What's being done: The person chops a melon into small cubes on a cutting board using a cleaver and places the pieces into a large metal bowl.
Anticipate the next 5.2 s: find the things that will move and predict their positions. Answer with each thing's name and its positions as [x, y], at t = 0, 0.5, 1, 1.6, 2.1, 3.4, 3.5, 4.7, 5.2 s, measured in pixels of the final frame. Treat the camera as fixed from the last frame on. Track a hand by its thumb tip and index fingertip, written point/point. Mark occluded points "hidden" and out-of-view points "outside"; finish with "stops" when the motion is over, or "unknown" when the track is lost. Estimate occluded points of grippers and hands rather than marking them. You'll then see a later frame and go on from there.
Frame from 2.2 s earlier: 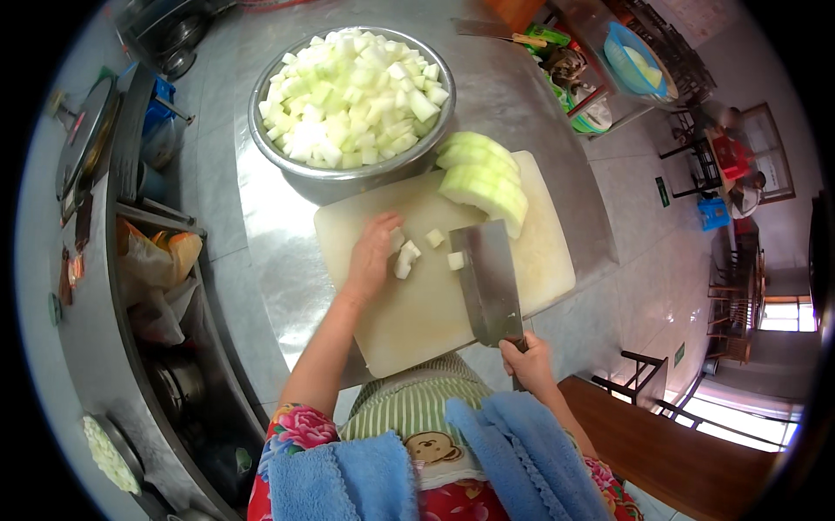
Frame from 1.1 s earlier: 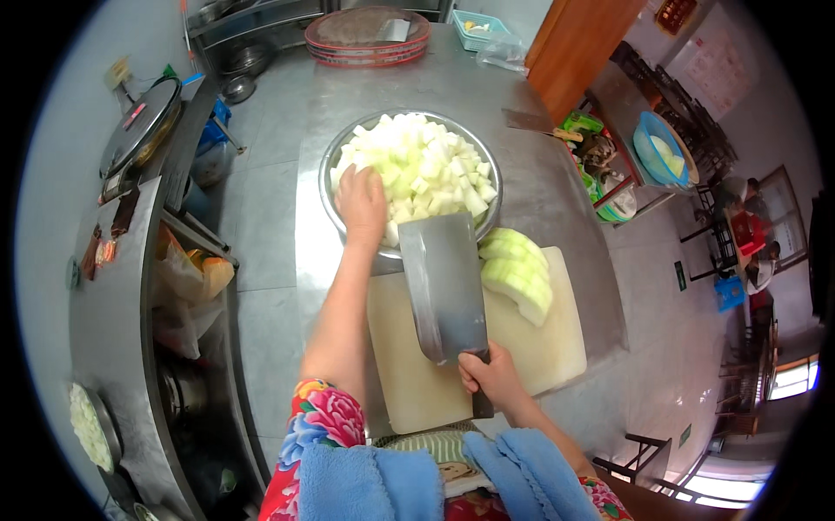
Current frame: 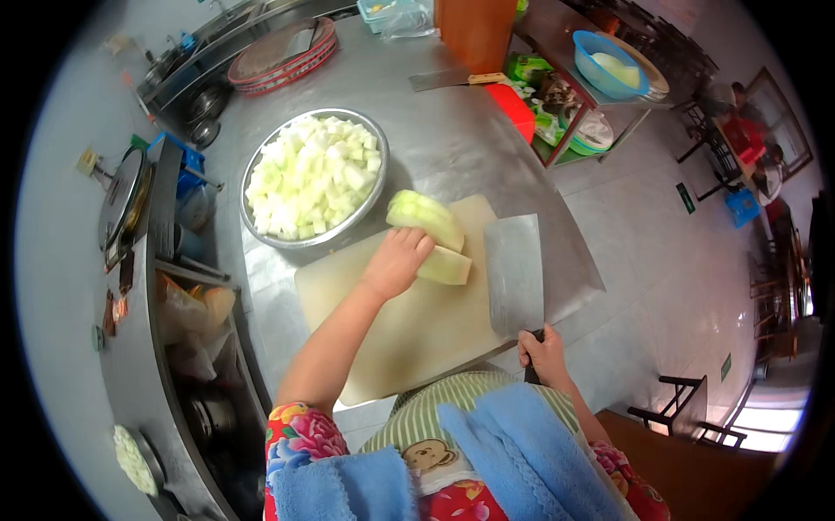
steel cleaver with dark handle: [515, 276] [470, 282] [460, 292] [397, 310] [390, 313] [422, 315] [422, 316] [415, 326] [407, 324]
peeled melon slices: [440, 264] [406, 308] [411, 308] [391, 326] stops
left hand: [415, 262]/[425, 250] [391, 337]/[394, 305] [400, 335]/[406, 291] [299, 263]/[318, 247] [313, 260]/[334, 247] [362, 267]/[365, 253] [364, 266]/[367, 253] [345, 276]/[351, 260] [348, 280]/[352, 260]
right hand: [521, 335]/[523, 337] [517, 320]/[523, 316] [506, 328]/[503, 309] [462, 333]/[460, 323] [453, 334]/[453, 323] [458, 329]/[468, 327] [458, 330]/[467, 327] [460, 349]/[468, 343] [447, 343]/[460, 342]

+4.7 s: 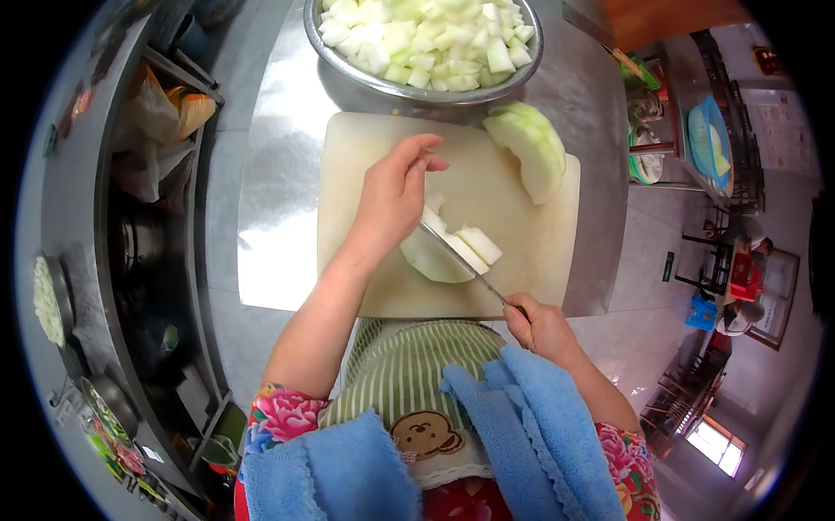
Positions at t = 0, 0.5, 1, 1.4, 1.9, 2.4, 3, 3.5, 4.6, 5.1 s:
steel cleaver with dark handle: [458, 258] [444, 248] [436, 240] [446, 251] [441, 264] [436, 255] [431, 251] [451, 234] [514, 251] [508, 239]
peeled melon slices: [441, 254] [441, 254] [441, 254] [441, 254] [441, 254] [441, 254] [441, 254] [436, 243] [463, 230] [458, 225]
left hand: [422, 160]/[436, 144] [407, 161]/[425, 140] [401, 155]/[412, 136] [428, 145]/[440, 123] [417, 172]/[429, 149] [406, 168]/[418, 149] [379, 215]/[369, 199] [419, 277]/[440, 260] [438, 258]/[487, 203] [433, 225]/[434, 159]
right hand: [502, 313]/[506, 307] [485, 296]/[492, 298] [473, 289]/[479, 287] [498, 312]/[498, 307] [488, 325]/[492, 321] [482, 315]/[492, 317] [472, 303]/[478, 300] [503, 320]/[497, 312] [522, 323]/[516, 319] [520, 306]/[512, 306]

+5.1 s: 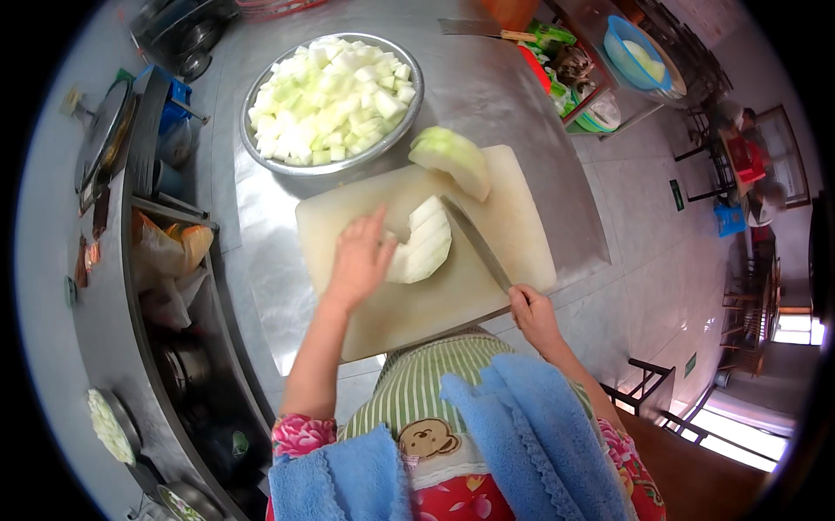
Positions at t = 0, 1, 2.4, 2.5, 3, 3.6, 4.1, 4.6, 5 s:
steel cleaver with dark handle: [475, 241] [485, 233] [457, 222] [456, 221] [464, 221] [449, 220] [449, 206] [448, 227] [427, 216]
left hand: [402, 257]/[380, 206] [368, 242]/[383, 213] [428, 282]/[393, 220] [446, 270]/[407, 208] [448, 267]/[405, 213] [451, 266]/[414, 221] [453, 269]/[406, 216] [449, 267]/[411, 223] [447, 263]/[409, 221]
right hand: [510, 291]/[507, 296] [520, 279]/[514, 295] [498, 267]/[498, 275] [496, 267]/[496, 276] [518, 272]/[515, 281] [498, 260]/[503, 265] [508, 251]/[511, 260] [498, 267]/[504, 274] [476, 257]/[482, 265]

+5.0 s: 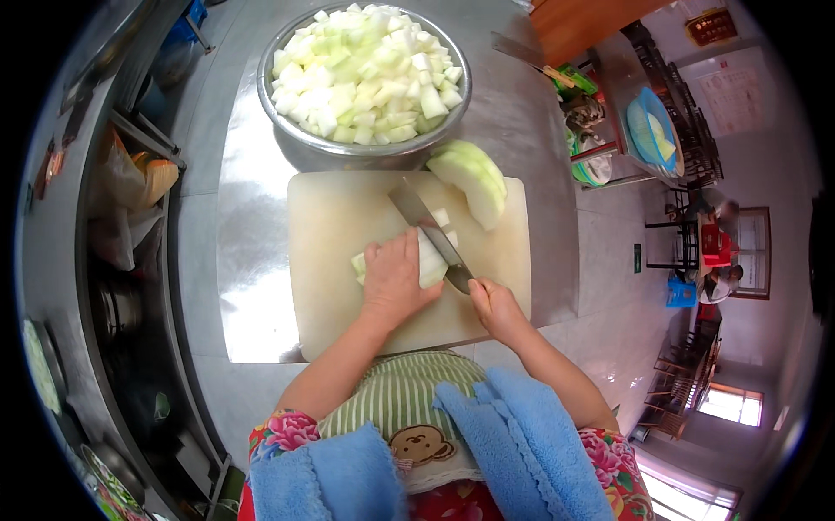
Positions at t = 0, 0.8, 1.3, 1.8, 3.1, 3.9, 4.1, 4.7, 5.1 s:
steel cleaver with dark handle: [428, 229] [393, 158] [417, 165] [460, 200] [426, 247] [428, 263] [421, 255] [423, 241] [368, 131]
peeled melon slices: [425, 263] [405, 273] [405, 273] [405, 273] [415, 274] [395, 277] stops
left hand: [437, 284]/[411, 230] [472, 212]/[491, 186] [426, 129]/[443, 120] [374, 152]/[368, 113] [423, 297]/[408, 252] [399, 292]/[378, 249] [402, 292]/[381, 247] [386, 260]/[379, 212] [474, 169]/[496, 146]
right hand: [469, 286]/[469, 293] [476, 238]/[500, 203] [466, 215]/[488, 181] [510, 267]/[506, 272] [465, 302]/[468, 307] [474, 318]/[477, 324] [458, 311]/[459, 316] [475, 306]/[497, 273] [467, 202]/[490, 160]

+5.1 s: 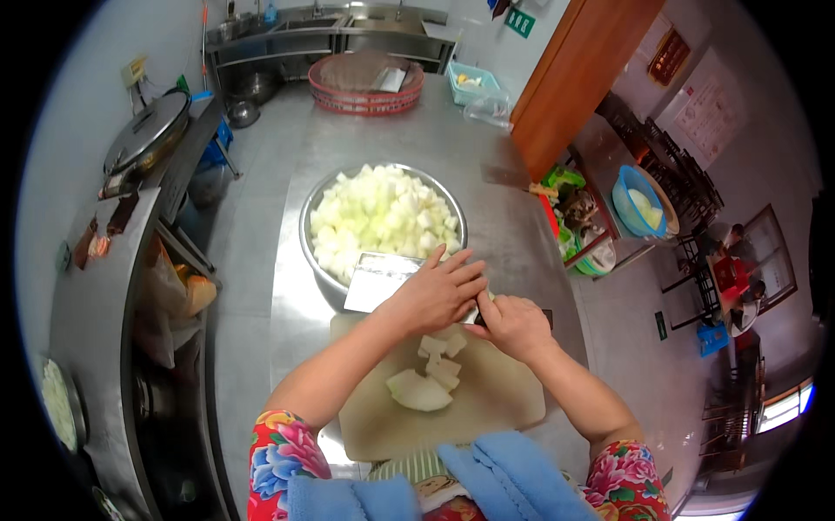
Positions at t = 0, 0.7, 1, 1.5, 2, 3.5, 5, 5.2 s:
steel cleaver with dark handle: [389, 283] [421, 323] [466, 353] [446, 390] [434, 382] [440, 392] [428, 387] [423, 384]
peeled melon slices: [419, 391] [419, 391] [419, 391] [416, 391] [412, 392] [408, 391] [399, 391] [397, 390]
left hand: [470, 303]/[485, 282] [445, 211]/[448, 188] [380, 350]/[373, 325] [420, 404]/[405, 375] [419, 404]/[406, 375] [410, 405]/[399, 380] [407, 401]/[391, 380] [406, 400]/[389, 378]
right hand: [470, 328]/[482, 294] [474, 356]/[485, 327] [505, 404]/[501, 403] [492, 435]/[490, 436] [472, 425]/[478, 429] [486, 438]/[484, 442] [469, 433]/[472, 440] [463, 431]/[468, 435]

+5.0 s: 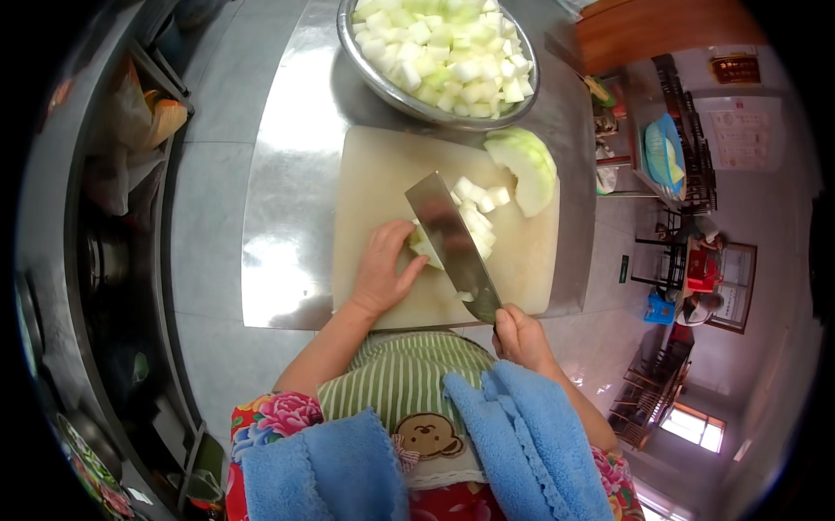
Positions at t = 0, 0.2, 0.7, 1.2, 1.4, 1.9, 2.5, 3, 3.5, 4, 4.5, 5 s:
steel cleaver with dark handle: [451, 245] [447, 240] [445, 236] [427, 220] [427, 209] [459, 207] [462, 275] [512, 266] [474, 258] [470, 263] [513, 235] [516, 78]
pile of melon cubes: [478, 219] [478, 219] [478, 219] [478, 219] [478, 219] [478, 219] [480, 202] [458, 228] [463, 233] [472, 250] [522, 214] [526, 40]
left hand: [422, 259]/[411, 227] [422, 256]/[410, 224] [423, 255]/[409, 223] [425, 256]/[412, 225] [424, 254]/[413, 221] [432, 246]/[425, 218] [475, 256]/[502, 239] [421, 208]/[423, 182] [448, 236]/[448, 208] [456, 241]/[461, 223] [507, 201]/[512, 182] [531, 30]/[522, 3]
right hand: [493, 315]/[488, 322] [487, 310]/[484, 316] [485, 307]/[485, 314] [461, 286]/[462, 294] [461, 272]/[459, 285] [494, 280]/[484, 304] [492, 318]/[514, 300] [519, 330]/[513, 333] [465, 313]/[464, 322] [460, 326]/[461, 334] [503, 300]/[505, 312] [518, 129]/[519, 142]

